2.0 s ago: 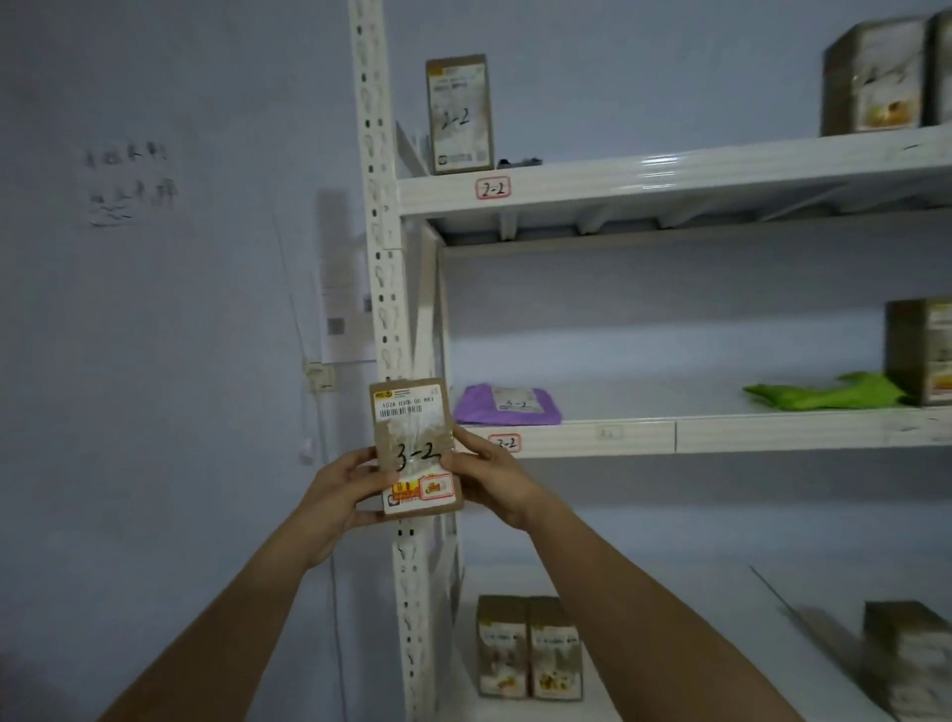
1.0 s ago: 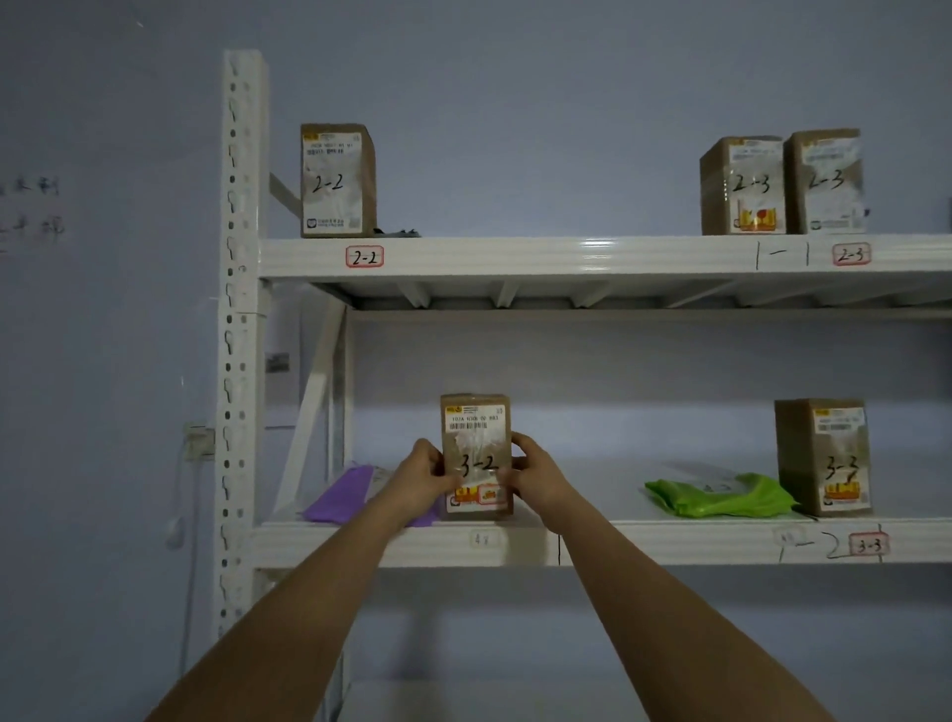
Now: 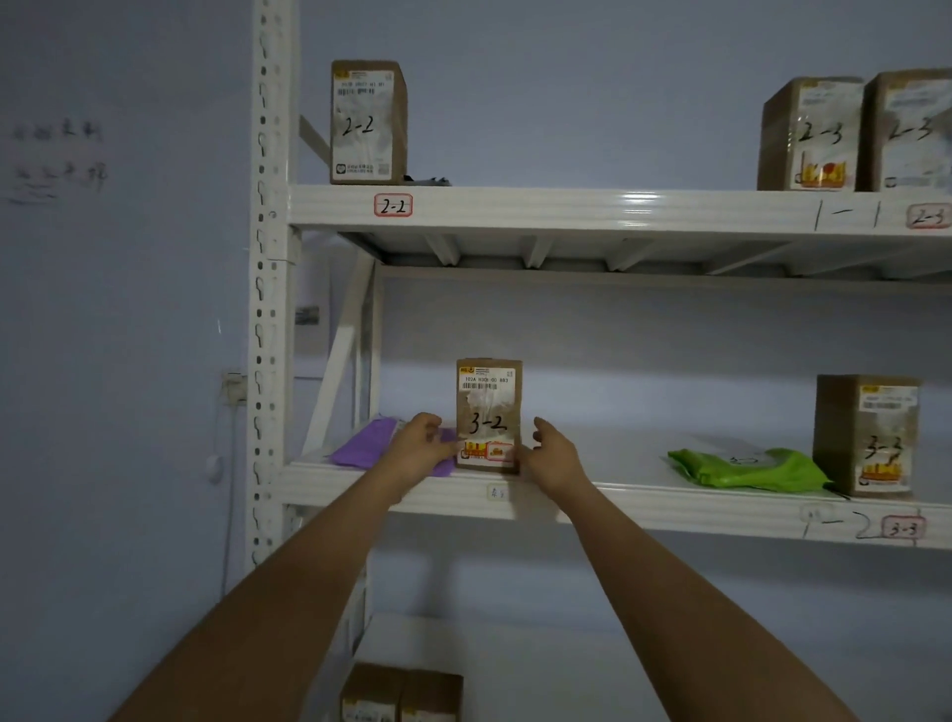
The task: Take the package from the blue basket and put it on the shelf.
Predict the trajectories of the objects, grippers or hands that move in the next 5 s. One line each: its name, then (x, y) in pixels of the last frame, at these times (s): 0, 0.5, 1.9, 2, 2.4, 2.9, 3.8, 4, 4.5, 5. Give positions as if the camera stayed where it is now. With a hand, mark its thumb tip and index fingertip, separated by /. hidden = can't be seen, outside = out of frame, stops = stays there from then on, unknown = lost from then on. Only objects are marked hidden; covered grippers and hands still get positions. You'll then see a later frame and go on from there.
left hand: (462, 445)/(443, 424) (329, 561)/(323, 555) outside outside outside outside outside outside outside outside
right hand: (513, 443)/(536, 421) (402, 561)/(406, 575) outside outside outside outside outside outside outside outside

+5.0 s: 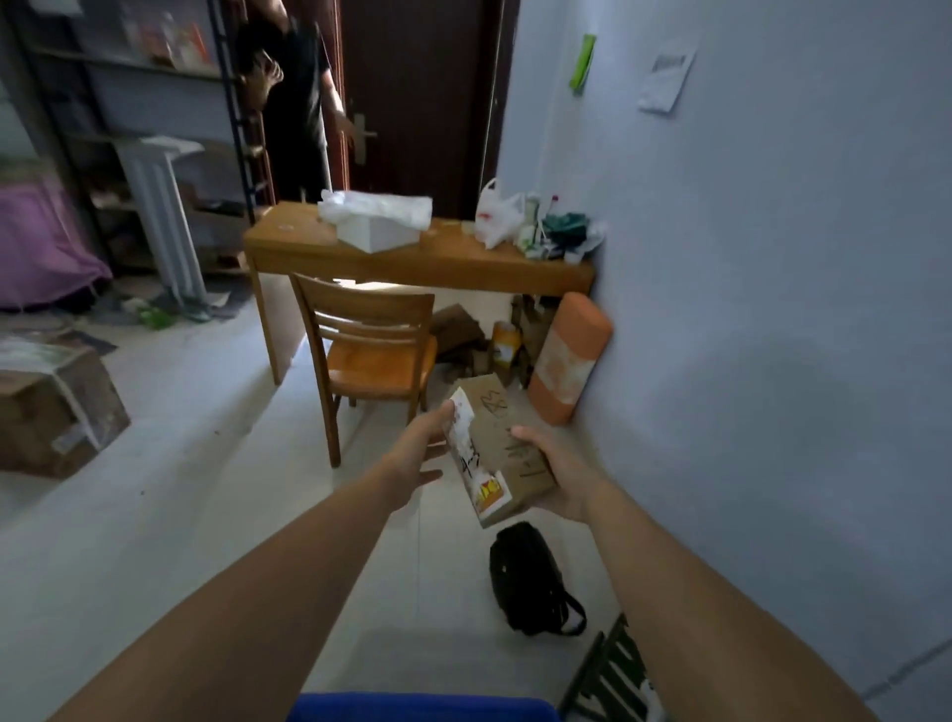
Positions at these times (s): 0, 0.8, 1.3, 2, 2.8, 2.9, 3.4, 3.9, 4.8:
small cardboard box marked 4-3: (495, 450) (416, 234) (409, 133) (397, 88) hidden hidden hidden hidden hidden
left hand: (454, 401)/(460, 417) (420, 118)/(376, 131) outside outside unknown
right hand: (507, 434)/(492, 440) (492, 163)/(446, 193) (445, 65)/(440, 42) (437, 6)/(429, 5) unknown

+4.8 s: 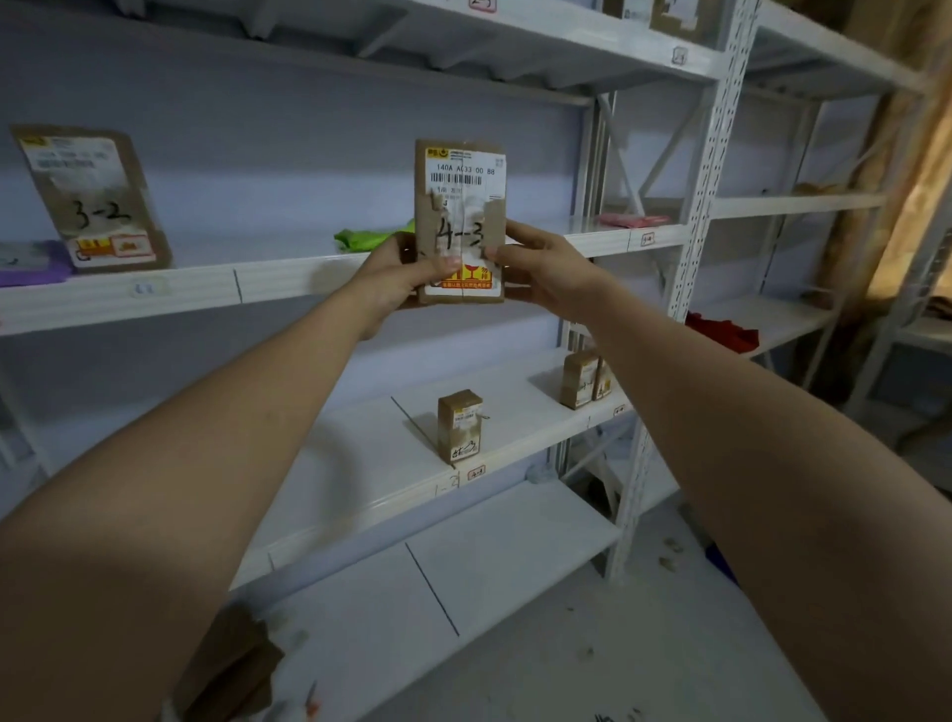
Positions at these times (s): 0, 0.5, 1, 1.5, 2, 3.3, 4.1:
small cardboard box marked 4-3: (460, 222) (578, 291) (544, 367) (525, 396) (512, 401) stops
left hand: (460, 261)/(444, 244) (573, 325)/(546, 306) (541, 395)/(519, 381) (528, 433)/(508, 417) (506, 430)/(488, 428) (517, 430)/(500, 426) (432, 413)/(383, 416)
right hand: (485, 255)/(478, 226) (592, 318)/(579, 291) (553, 389)/(542, 367) (539, 422)/(522, 405) (519, 426)/(505, 415) (520, 433)/(520, 428) (482, 401)/(477, 395)

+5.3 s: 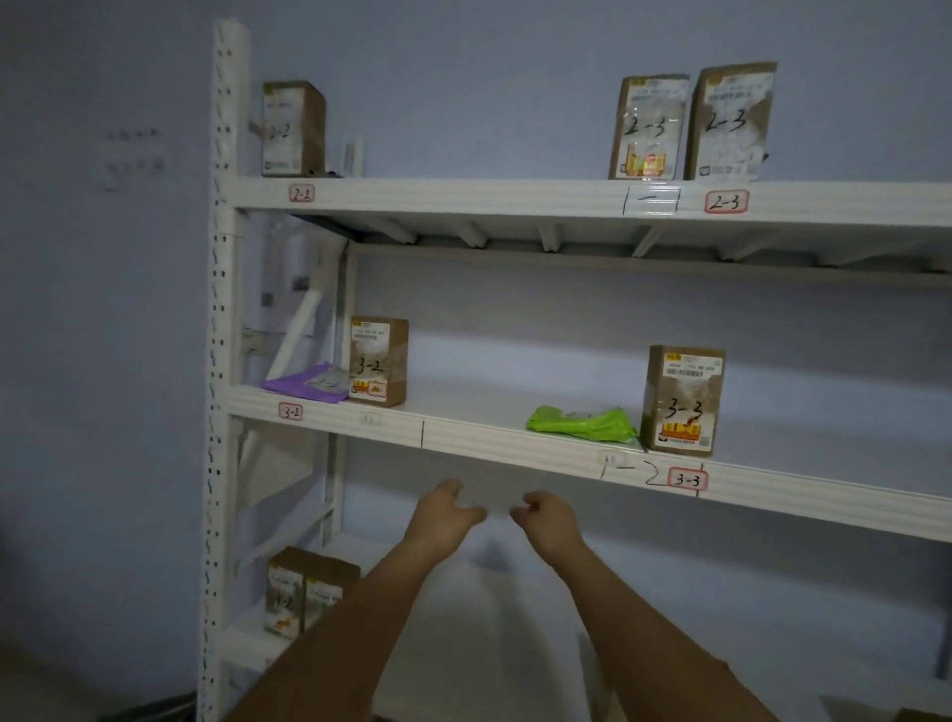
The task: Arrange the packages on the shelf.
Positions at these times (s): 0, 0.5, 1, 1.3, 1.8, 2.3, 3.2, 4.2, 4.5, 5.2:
small cardboard box marked 2-2: (293, 130) (293, 130) (293, 130) (293, 130) (299, 130) (310, 135) (314, 137) (314, 137) hidden hidden
left hand: (486, 509)/(463, 488) (318, 282)/(294, 261) (299, 193)/(293, 183) (301, 185)/(285, 154) (292, 183)/(294, 158) (292, 177)/(291, 163) (348, 192)/(347, 162) (649, 174)/(639, 153) (639, 181)/(630, 163) (647, 177)/(635, 154)
right hand: (510, 511)/(525, 501) (360, 280)/(369, 277) (328, 190)/(337, 175) (316, 183)/(321, 158) (282, 164)/(291, 163) (298, 163)/(311, 177) (351, 178)/(359, 163) (698, 177)/(703, 156) (651, 175)/(650, 159) (716, 145)/(720, 137)

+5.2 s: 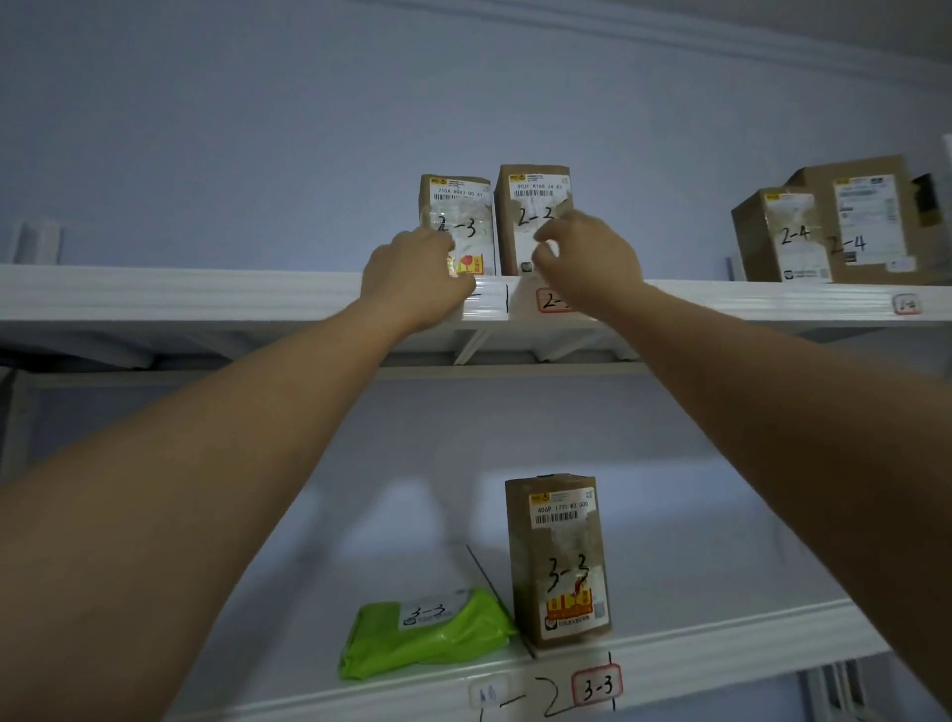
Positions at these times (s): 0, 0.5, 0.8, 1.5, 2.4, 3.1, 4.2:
larger cardboard box marked 2-4: (861, 220) (861, 220) (861, 220) (861, 220) (861, 220) (881, 224) (865, 233)
left hand: (469, 270)/(448, 245) (559, 287)/(532, 288) (561, 287)/(535, 270) (591, 280)/(558, 264) (793, 268)/(751, 243) (837, 266)/(768, 245) (791, 279)/(736, 255)
right hand: (540, 236)/(538, 230) (579, 269)/(562, 265) (579, 275)/(565, 260) (619, 289)/(597, 277) outside (908, 263)/(929, 251) (874, 268)/(873, 278)

